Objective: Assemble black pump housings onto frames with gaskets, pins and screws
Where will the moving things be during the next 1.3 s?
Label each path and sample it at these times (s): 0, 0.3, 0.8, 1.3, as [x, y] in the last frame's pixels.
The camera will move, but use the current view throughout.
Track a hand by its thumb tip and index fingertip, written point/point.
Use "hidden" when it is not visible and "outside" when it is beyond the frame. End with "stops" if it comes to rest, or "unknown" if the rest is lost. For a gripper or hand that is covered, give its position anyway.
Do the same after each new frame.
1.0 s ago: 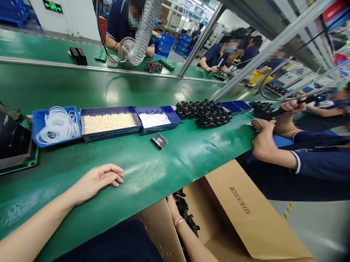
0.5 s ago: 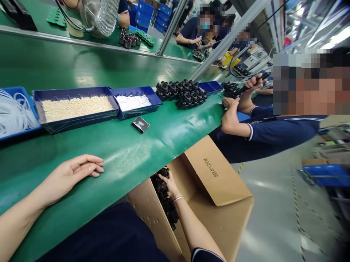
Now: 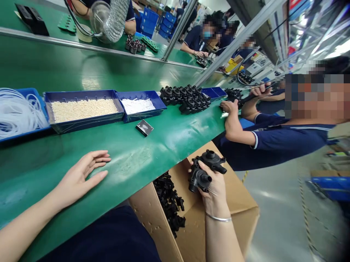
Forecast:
first bunch of black pump housings: [205, 171] [130, 159] [83, 153] [83, 153]
left hand: [105, 171]/[107, 154] [111, 184]/[98, 147] [114, 184]/[94, 146] [120, 170]/[114, 145]
right hand: [197, 163]/[208, 154] [132, 153]/[139, 135] [156, 152]/[159, 143] [158, 195]/[164, 187]

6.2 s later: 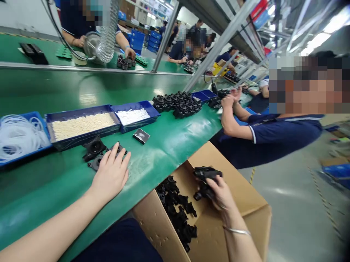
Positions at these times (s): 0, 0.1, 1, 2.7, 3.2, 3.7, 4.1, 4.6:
first bunch of black pump housings: [98, 153] [98, 153] [106, 160] [85, 162] stops
second bunch of black pump housings: [206, 182] [194, 170] [125, 156] [115, 161] stops
left hand: [128, 169]/[131, 154] [129, 171]/[128, 151] [113, 164]/[91, 142] unknown
right hand: [202, 177]/[199, 173] [191, 170]/[192, 159] [135, 148]/[133, 141] unknown

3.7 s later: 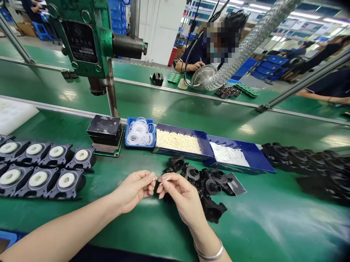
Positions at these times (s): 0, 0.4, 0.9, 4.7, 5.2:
black pump housing: [175, 164] [175, 164] [175, 164] [133, 178] [138, 173]
small white pin: [159, 180] [160, 180] [157, 184] hidden [142, 175]
left hand: [156, 175]/[154, 184] [157, 175]/[154, 183] [159, 176]/[155, 184] [134, 164]/[145, 160] [135, 159]/[145, 157]
right hand: [164, 182]/[161, 182] [164, 184]/[158, 185] [160, 187]/[156, 195] unknown

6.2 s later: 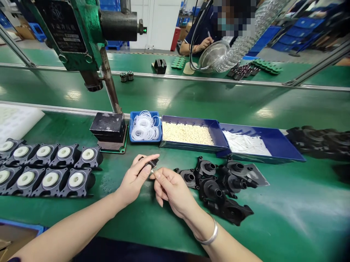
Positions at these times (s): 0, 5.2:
left hand: [150, 166]/[158, 157] [52, 250]/[57, 246]

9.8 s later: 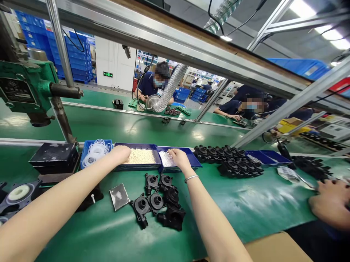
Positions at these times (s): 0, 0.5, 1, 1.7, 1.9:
small white pin: hidden [173, 155] [110, 187] [109, 194] [108, 197]
left hand: [133, 158]/[130, 156] [131, 186]/[128, 187] [98, 187]/[99, 191] [106, 197]/[105, 190] [107, 199]/[105, 192]
right hand: [168, 151]/[170, 153] [174, 147]/[170, 148] [112, 186]/[107, 182] [115, 194]/[110, 192] [115, 197]/[108, 194]

